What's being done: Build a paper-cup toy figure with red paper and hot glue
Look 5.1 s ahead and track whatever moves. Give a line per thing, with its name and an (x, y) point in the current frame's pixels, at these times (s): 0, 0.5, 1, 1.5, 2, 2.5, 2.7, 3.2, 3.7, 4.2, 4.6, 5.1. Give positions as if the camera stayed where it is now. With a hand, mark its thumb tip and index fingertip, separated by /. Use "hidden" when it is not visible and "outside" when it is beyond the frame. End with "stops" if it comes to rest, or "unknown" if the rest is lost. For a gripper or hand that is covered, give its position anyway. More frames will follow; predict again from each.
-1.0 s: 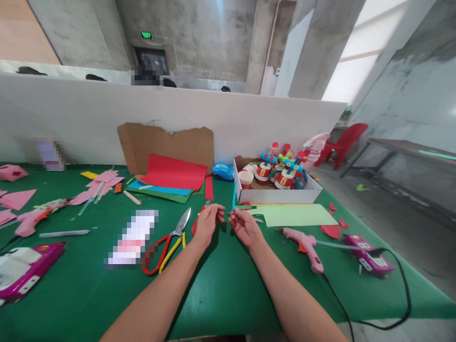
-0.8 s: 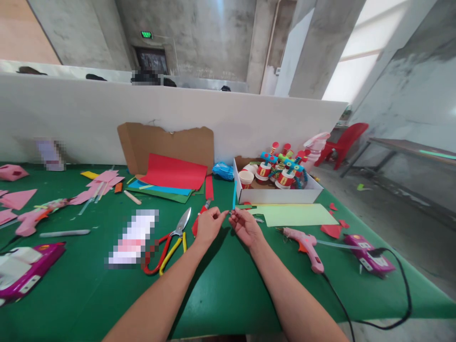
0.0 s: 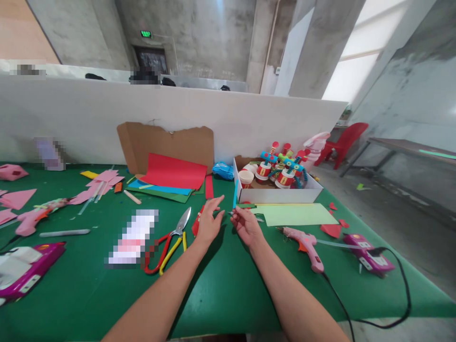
blue and green paper strips: (234, 198) (226, 199) (225, 199) (227, 200) (226, 200) (223, 199) (224, 199) (225, 199) (228, 199) stops
left hand: (224, 207)/(225, 204) (228, 209)/(226, 212) (227, 210)/(226, 214) (228, 210)/(226, 214) (228, 210)/(225, 215) (227, 208)/(223, 212) (228, 210)/(225, 212) (228, 211)/(225, 213) (230, 213)/(227, 212) (227, 211)/(225, 214) (227, 211)/(223, 215) (227, 209)/(223, 212)
right hand: (234, 206)/(238, 210) (227, 209)/(231, 213) (227, 210)/(228, 211) (228, 209)/(229, 211) (227, 210)/(228, 211) (228, 210)/(232, 213) (229, 211)/(230, 211) (226, 211)/(228, 212) (229, 208)/(230, 210) (226, 210)/(225, 211) stops

